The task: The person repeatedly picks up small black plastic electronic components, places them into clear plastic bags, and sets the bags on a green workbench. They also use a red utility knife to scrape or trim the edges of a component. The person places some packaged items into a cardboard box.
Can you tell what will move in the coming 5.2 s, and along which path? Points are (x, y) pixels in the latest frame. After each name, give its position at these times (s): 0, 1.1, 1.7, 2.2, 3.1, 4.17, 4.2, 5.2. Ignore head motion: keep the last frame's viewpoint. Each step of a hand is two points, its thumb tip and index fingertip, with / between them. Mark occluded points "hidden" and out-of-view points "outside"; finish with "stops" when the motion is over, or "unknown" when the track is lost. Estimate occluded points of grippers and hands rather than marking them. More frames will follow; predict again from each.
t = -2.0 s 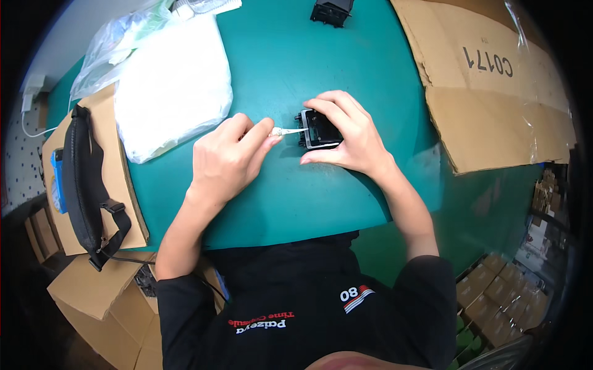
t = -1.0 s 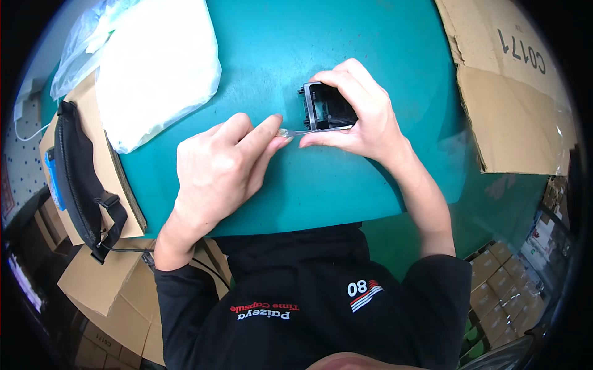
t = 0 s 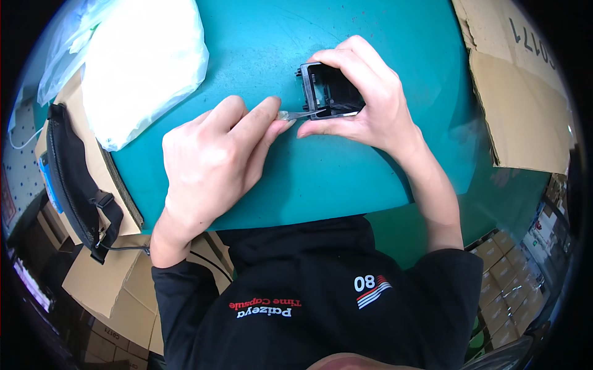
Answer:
small craft knife: (291, 116) (285, 83) (248, 59) (280, 76) (292, 111) (294, 118) (294, 118) (277, 96)
black plastic housing: (330, 91) (332, 90) (325, 78) (323, 102) (339, 99) (328, 103) (328, 103) (367, 83)
left hand: (278, 126)/(276, 106) (267, 90)/(264, 78) (236, 67)/(240, 59) (268, 93)/(275, 69) (274, 120)/(273, 109) (277, 127)/(276, 118) (277, 127)/(276, 119) (266, 106)/(259, 81)
right hand: (300, 128)/(317, 64) (301, 127)/(327, 63) (300, 116)/(292, 63) (347, 107)/(317, 50) (302, 149)/(344, 82) (297, 157)/(317, 91) (297, 156)/(317, 92) (406, 128)/(385, 28)

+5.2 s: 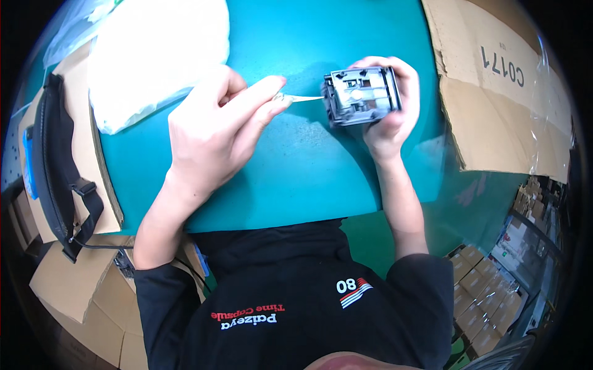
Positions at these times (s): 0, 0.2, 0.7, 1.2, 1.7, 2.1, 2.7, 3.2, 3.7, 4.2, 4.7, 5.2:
small craft knife: (289, 98) (300, 110) (307, 131) (306, 133) (307, 139) (271, 120) (236, 112) (223, 94) (293, 102) (313, 60) (314, 96) (283, 162)
black plastic housing: (360, 96) (345, 109) (338, 118) (336, 120) (330, 125) (331, 97) (319, 122) (310, 104) (265, 8) stops
black plastic housing: outside outside outside outside outside outside outside outside outside outside (346, 64) (313, 93)
left hand: (277, 106)/(277, 82) (284, 114)/(292, 91) (293, 135)/(303, 106) (292, 137)/(299, 110) (300, 143)/(296, 117) (301, 141)/(291, 84) (291, 112)/(287, 94) (252, 81)/(259, 87) (284, 101)/(286, 89) (310, 68)/(298, 66) (317, 105)/(307, 64) (290, 133)/(300, 110)
right hand: (397, 125)/(379, 55) (417, 94)/(333, 64) (404, 87)/(314, 75) (401, 88)/(312, 78) (396, 97)/(300, 88) (310, 127)/(337, 59) (294, 158)/(327, 80) (297, 132)/(303, 72) outside outside (331, 75)/(344, 27) (316, 115)/(329, 68)

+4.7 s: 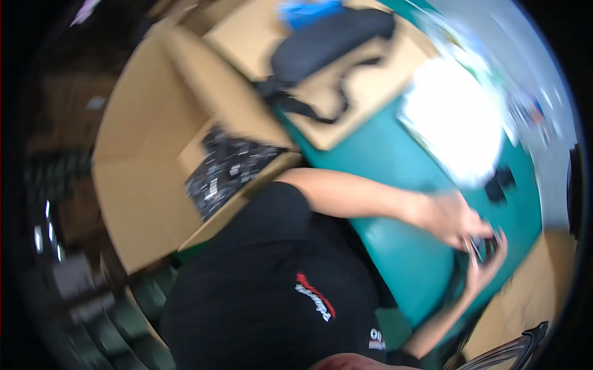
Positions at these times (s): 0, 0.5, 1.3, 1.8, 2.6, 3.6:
small craft knife: (471, 248) (437, 256) (457, 237) (455, 238) (457, 241) (470, 226)
black plastic housing: (485, 248) (465, 244) (473, 251) stops
left hand: (467, 252)/(484, 234) (448, 248)/(465, 247) (452, 235)/(466, 230) (451, 234)/(461, 229) (454, 239)/(460, 232) (470, 222)/(471, 213)
right hand: (472, 243)/(501, 231) (453, 252)/(481, 242) (452, 246)/(482, 237) (452, 246)/(481, 237) stops

